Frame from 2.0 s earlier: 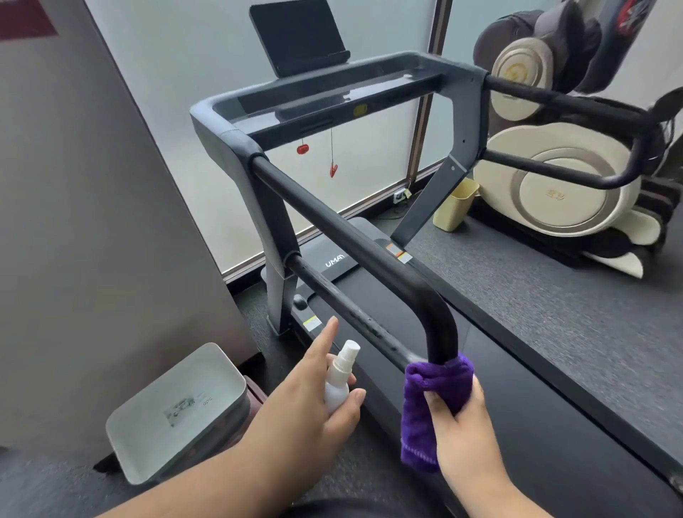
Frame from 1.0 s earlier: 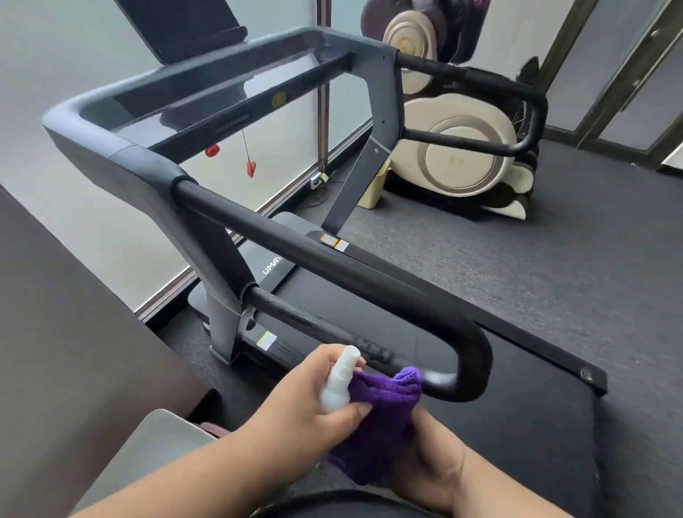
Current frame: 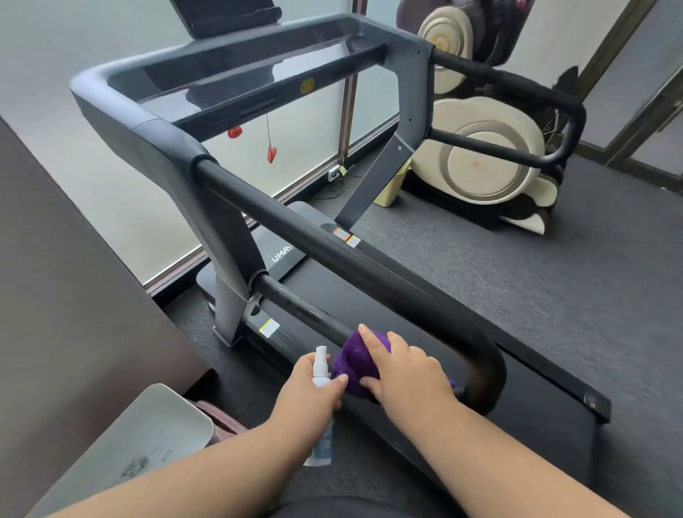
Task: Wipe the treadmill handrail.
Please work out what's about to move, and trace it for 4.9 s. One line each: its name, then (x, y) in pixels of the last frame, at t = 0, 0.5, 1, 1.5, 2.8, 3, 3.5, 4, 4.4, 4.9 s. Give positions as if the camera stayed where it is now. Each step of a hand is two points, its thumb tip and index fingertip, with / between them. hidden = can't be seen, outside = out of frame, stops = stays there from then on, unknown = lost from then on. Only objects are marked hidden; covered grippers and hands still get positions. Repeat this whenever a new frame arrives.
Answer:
small white spray bottle: (320, 401) (245, 368) (230, 357) (214, 362) (200, 358) (212, 367) (211, 366) (212, 370) (273, 389) (356, 429)
purple cloth: (361, 363) (313, 333) (265, 302) (284, 314) (262, 297) (284, 311) (286, 310) (264, 299) (317, 330) (389, 365)
left hand: (345, 376)/(333, 361) (272, 368)/(247, 324) (252, 355)/(242, 316) (236, 361)/(228, 321) (224, 359)/(213, 317) (239, 367)/(227, 323) (236, 365)/(227, 323) (234, 371)/(225, 327) (296, 394)/(290, 345) (378, 438)/(366, 381)
right hand: (358, 374)/(364, 321) (314, 341)/(316, 295) (272, 312)/(268, 270) (288, 322)/(284, 283) (274, 314)/(253, 298) (294, 326)/(273, 310) (302, 337)/(282, 311) (276, 319)/(259, 302) (330, 358)/(310, 338) (402, 419)/(387, 381)

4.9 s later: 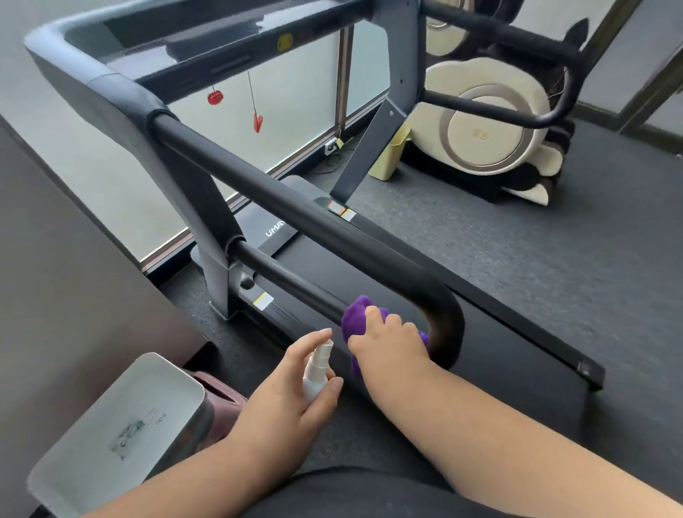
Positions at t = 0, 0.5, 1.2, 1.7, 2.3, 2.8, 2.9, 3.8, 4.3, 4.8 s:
small white spray bottle: (315, 381) (308, 377) (203, 338) (132, 321) (228, 318) (252, 321) (245, 322) (133, 321) (226, 319) (301, 394)
purple cloth: (363, 326) (375, 324) (307, 283) (251, 253) (335, 312) (359, 322) (349, 318) (245, 255) (320, 300) (374, 328)
left hand: (337, 389)/(328, 336) (329, 383)/(318, 329) (225, 342)/(216, 299) (154, 328)/(151, 283) (242, 332)/(256, 286) (268, 337)/(276, 289) (262, 334)/(270, 289) (154, 328)/(155, 283) (250, 330)/(248, 283) (327, 402)/(319, 345)
right hand: (374, 377)/(361, 342) (381, 376)/(366, 345) (302, 324)/(289, 297) (250, 290)/(239, 266) (332, 343)/(319, 323) (362, 365)/(340, 336) (350, 356)/(329, 328) (251, 285)/(239, 267) (329, 337)/(302, 303) (374, 365)/(361, 344)

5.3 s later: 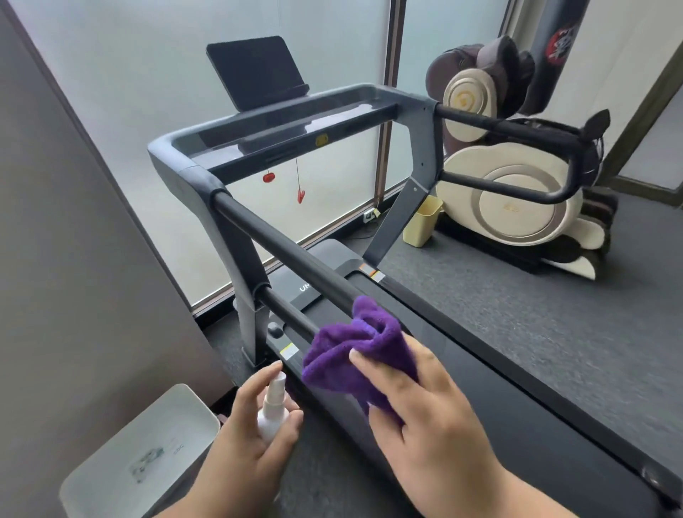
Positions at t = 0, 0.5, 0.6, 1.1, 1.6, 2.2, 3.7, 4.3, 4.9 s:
small white spray bottle: (271, 418) (285, 432) (288, 433) (299, 407) (240, 350) (259, 300) (283, 318) (264, 339) (236, 342)
purple cloth: (359, 355) (381, 334) (400, 358) (394, 429) (297, 354) (293, 323) (354, 330) (317, 337) (303, 324)
left hand: (297, 421)/(282, 367) (309, 439)/(298, 384) (312, 437)/(299, 384) (318, 410)/(312, 370) (258, 351)/(256, 320) (261, 301)/(269, 279) (285, 320)/(293, 300) (274, 342)/(277, 308) (249, 347)/(249, 312)
right hand: (376, 393)/(358, 346) (384, 376)/(379, 328) (396, 403)/(399, 355) (393, 460)/(396, 421) (287, 380)/(294, 342) (283, 343)/(295, 306) (350, 319)/(372, 323) (316, 332)/(333, 312) (289, 336)/(314, 315)

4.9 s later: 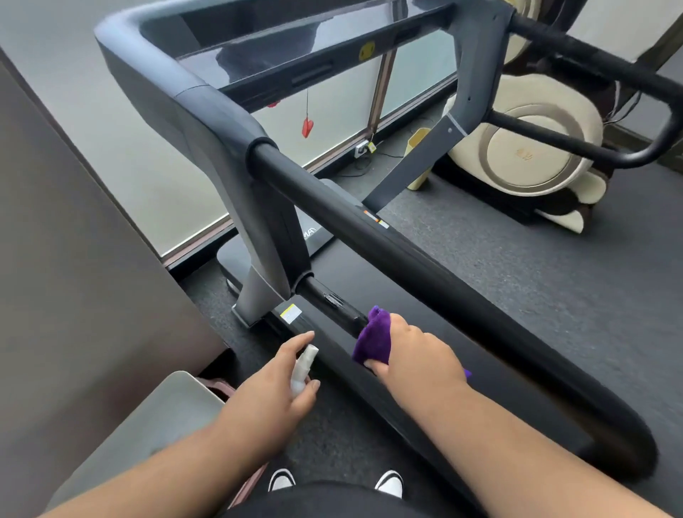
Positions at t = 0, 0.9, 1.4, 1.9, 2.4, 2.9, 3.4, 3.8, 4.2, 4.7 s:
small white spray bottle: (300, 379) (256, 381) (258, 374) (227, 377) (262, 381) (260, 376) (243, 383) (236, 376) (232, 375) (278, 383)
purple cloth: (377, 340) (309, 297) (333, 312) (305, 285) (338, 315) (341, 323) (305, 293) (333, 311) (305, 291) (370, 342)
left hand: (317, 382)/(313, 335) (276, 380)/(264, 331) (277, 373)/(265, 324) (250, 377)/(240, 323) (283, 384)/(277, 329) (282, 381)/(277, 327) (264, 385)/(255, 335) (257, 378)/(250, 329) (254, 378)/(247, 331) (299, 388)/(297, 338)
right hand: (362, 357)/(390, 326) (305, 281)/(316, 286) (331, 331)/(348, 317) (285, 288)/(315, 268) (335, 335)/(359, 293) (338, 354)/(329, 300) (307, 313)/(322, 259) (329, 326)/(348, 269) (303, 304)/(323, 254) (343, 338)/(357, 315)

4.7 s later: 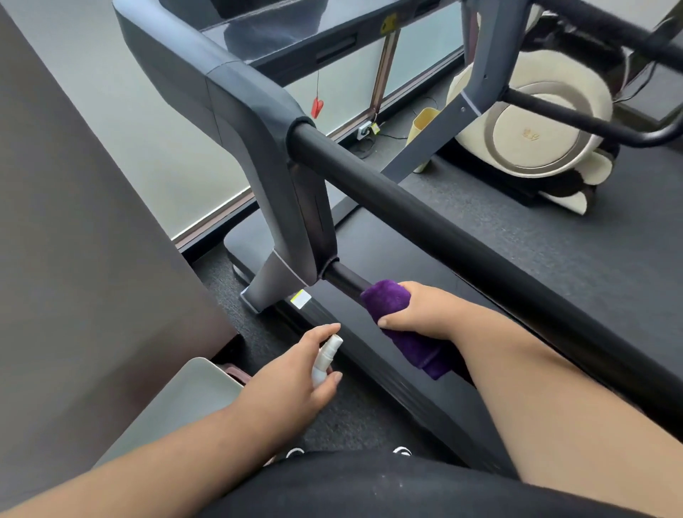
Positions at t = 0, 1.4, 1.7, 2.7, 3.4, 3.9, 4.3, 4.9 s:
small white spray bottle: (321, 366) (310, 371) (275, 384) (393, 390) (377, 381) (343, 378) (281, 387) (320, 373)
purple cloth: (403, 326) (406, 327) (347, 286) (495, 383) (462, 358) (437, 339) (341, 275) (421, 334)
left hand: (341, 371)/(338, 322) (329, 379)/(327, 328) (297, 388)/(294, 343) (407, 408)/(429, 362) (383, 404)/(412, 362) (360, 392)/(374, 344) (303, 393)/(304, 348) (338, 379)/(335, 329)
right hand: (378, 322)/(387, 299) (391, 343)/(416, 289) (334, 290)/(354, 246) (472, 397)/(499, 341) (452, 364)/(460, 318) (413, 347)/(433, 298) (339, 288)/(346, 237) (419, 360)/(428, 312)

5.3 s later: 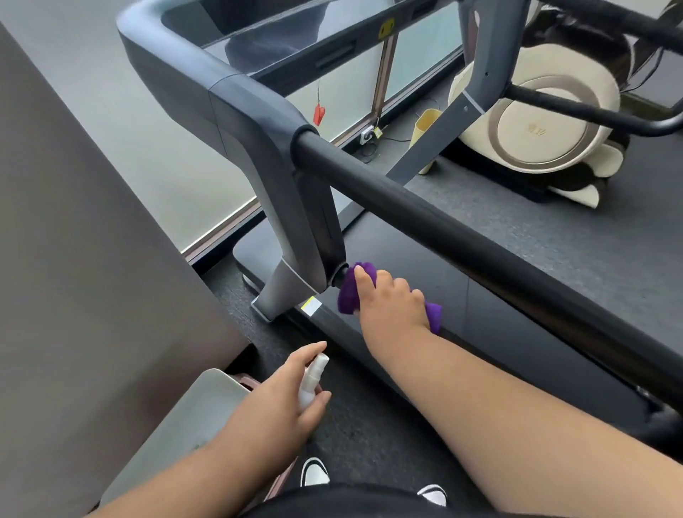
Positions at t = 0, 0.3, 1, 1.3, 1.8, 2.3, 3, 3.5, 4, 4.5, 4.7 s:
small white spray bottle: (308, 389) (319, 393) (477, 459) (512, 509) outside (589, 508) (576, 451) (625, 498) outside outside outside
purple cloth: (365, 292) (360, 290) (526, 391) (561, 412) outside (649, 496) outside outside outside outside outside
left hand: (329, 397)/(330, 348) (339, 403)/(345, 356) (492, 473)/(513, 425) outside/(533, 459) outside/(537, 471) (603, 508)/(613, 457) (591, 450)/(596, 413) (639, 497)/(651, 455) (660, 482)/outside outside/(639, 501) outside
right hand: (361, 308)/(362, 261) (367, 319)/(351, 262) (510, 426)/(482, 369) (551, 450)/(523, 407) outside (616, 480)/outside outside outside outside outside outside

